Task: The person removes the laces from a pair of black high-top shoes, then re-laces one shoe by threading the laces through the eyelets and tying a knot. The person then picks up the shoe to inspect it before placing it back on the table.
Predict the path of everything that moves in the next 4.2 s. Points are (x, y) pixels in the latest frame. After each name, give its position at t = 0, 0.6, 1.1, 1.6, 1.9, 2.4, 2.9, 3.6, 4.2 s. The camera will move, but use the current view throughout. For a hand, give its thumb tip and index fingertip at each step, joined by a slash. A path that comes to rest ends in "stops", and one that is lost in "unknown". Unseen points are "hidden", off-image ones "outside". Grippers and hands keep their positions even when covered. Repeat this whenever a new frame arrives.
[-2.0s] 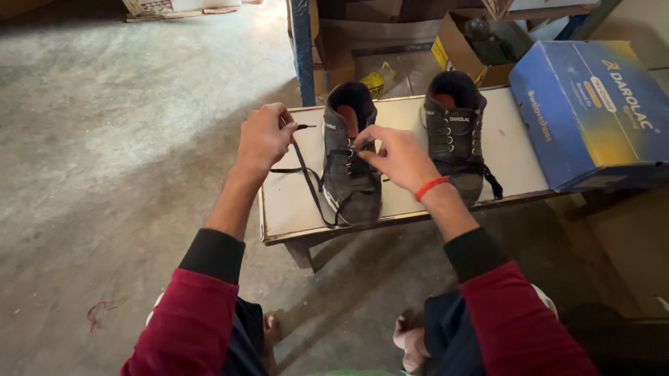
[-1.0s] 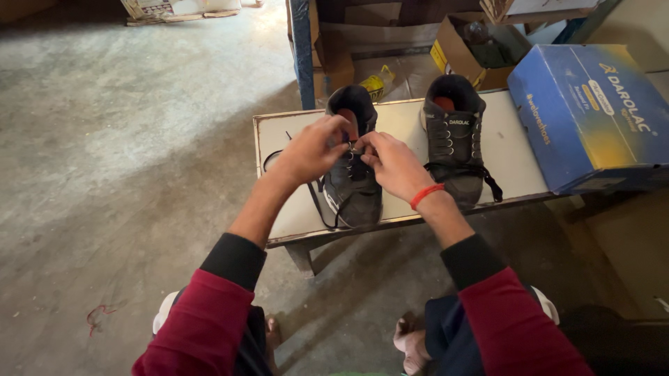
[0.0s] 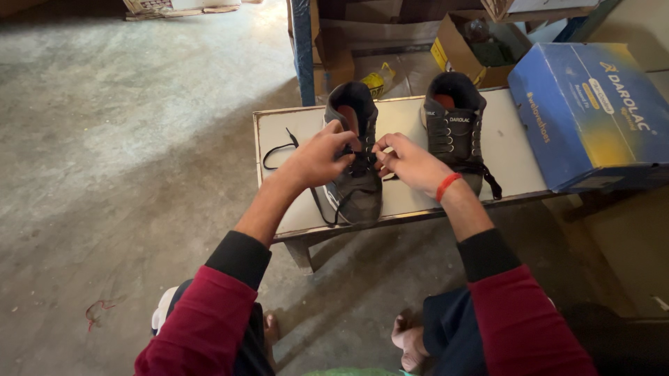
left hand: (351, 161)/(354, 150) (364, 149)/(360, 143) (354, 152)/(356, 147) (351, 145)/(350, 140) (344, 148)/(340, 141) (348, 168)/(336, 165) (342, 156)/(336, 160) (339, 153)/(331, 157) (336, 151)/(327, 155)
right hand: (378, 153)/(376, 155) (368, 146)/(371, 154) (375, 139)/(374, 151) (370, 142)/(370, 155) (373, 140)/(378, 155) (378, 141)/(376, 150) (397, 123)/(396, 140) (379, 145)/(379, 155) (383, 147)/(381, 154)

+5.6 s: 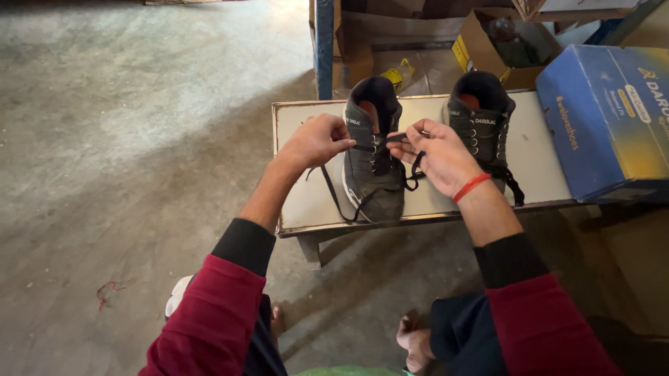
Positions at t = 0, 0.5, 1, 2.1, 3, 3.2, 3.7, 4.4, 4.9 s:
left hand: (353, 143)/(343, 142) (353, 145)/(343, 146) (352, 145)/(343, 145) (354, 144)/(345, 144) (352, 144)/(343, 144) (357, 145)/(348, 144) (361, 144)/(356, 144) (370, 142)/(370, 131) (375, 140)/(378, 126)
right hand: (412, 129)/(407, 135) (419, 118)/(415, 126) (399, 137)/(398, 141) (396, 140)/(397, 138) (399, 135)/(403, 136) (403, 139)/(402, 146) (386, 155)/(394, 150) (408, 123)/(407, 130) (417, 116)/(414, 121)

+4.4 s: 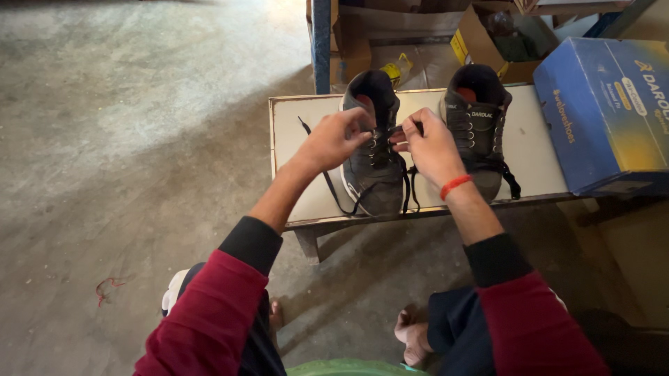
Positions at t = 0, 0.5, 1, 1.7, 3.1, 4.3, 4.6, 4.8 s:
black shoelace: (379, 141) (381, 140) (380, 136) (382, 150) (374, 155) (395, 139) (401, 134) (403, 134)
left hand: (367, 137)/(367, 127) (372, 135)/(375, 121) (358, 102)/(352, 113) (380, 112)/(380, 101) (369, 132)/(366, 128) (376, 146)/(372, 142) stops
right hand: (405, 119)/(404, 126) (414, 111)/(411, 117) (398, 120)/(398, 125) (397, 117)/(396, 121) (390, 151)/(396, 141) (427, 110)/(429, 107) (500, 78)/(503, 73) (563, 73)/(570, 67)

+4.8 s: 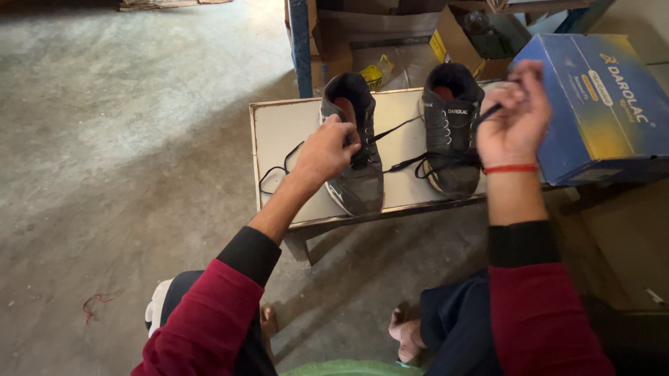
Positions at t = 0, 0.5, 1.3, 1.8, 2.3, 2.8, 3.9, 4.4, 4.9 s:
black shoelace: (385, 134) (384, 139) (355, 149) (356, 156) (352, 156) (349, 159) (345, 155) stops
left hand: (358, 148)/(354, 144) (355, 146)/(353, 143) (346, 150)/(344, 146) (359, 152)/(348, 148) (349, 154)/(345, 142) (355, 144)/(346, 143) (338, 126)/(340, 127) (343, 113)/(339, 118) (344, 102)/(345, 110)
right hand: (532, 70)/(538, 63) (468, 95)/(471, 82) (367, 148)/(364, 140) (367, 149)/(363, 141) (364, 143)/(361, 137) (361, 133)/(361, 129) (364, 133)/(361, 134) (363, 134)/(362, 137) (358, 126)/(355, 134)

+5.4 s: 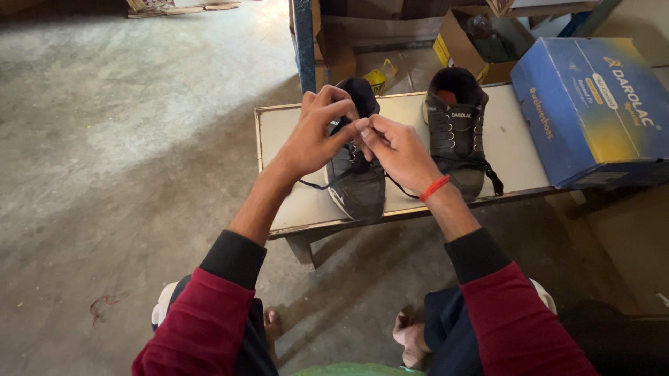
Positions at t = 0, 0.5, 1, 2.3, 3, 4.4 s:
black shoelace: (349, 160) (340, 148) (342, 153) (338, 166) (337, 143) (339, 162)
left hand: (363, 126)/(357, 121) (324, 101)/(319, 99) (343, 107)/(336, 111) (358, 123)/(350, 126) (333, 97)/(330, 105) (360, 127)/(349, 132)
right hand: (361, 129)/(362, 142) (364, 136)/(361, 144) (358, 139)/(355, 149) (355, 139)/(348, 144) (363, 150)/(362, 138) (356, 130)/(358, 121)

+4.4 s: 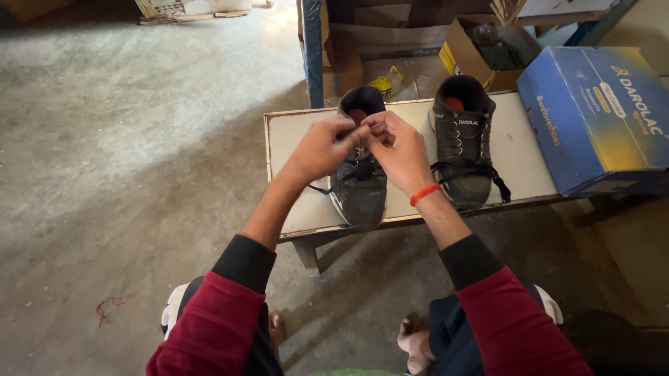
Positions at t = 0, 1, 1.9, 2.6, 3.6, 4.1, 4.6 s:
black shoelace: (345, 167) (314, 179) (303, 167) (353, 163) (353, 165) (378, 163) (387, 150)
black high-top shoe: (359, 161) (365, 155) stops
left hand: (367, 133)/(355, 137) (304, 126)/(293, 127) (364, 162)/(357, 155) (344, 155)/(338, 152) (347, 152)/(340, 149) (375, 163)/(375, 155) (377, 141)/(381, 133)
right hand: (362, 135)/(364, 127) (352, 191)/(358, 149) (376, 166)/(378, 157) (382, 157)/(390, 158) (382, 150)/(383, 156) (395, 136)/(394, 145) (394, 139)/(385, 153)

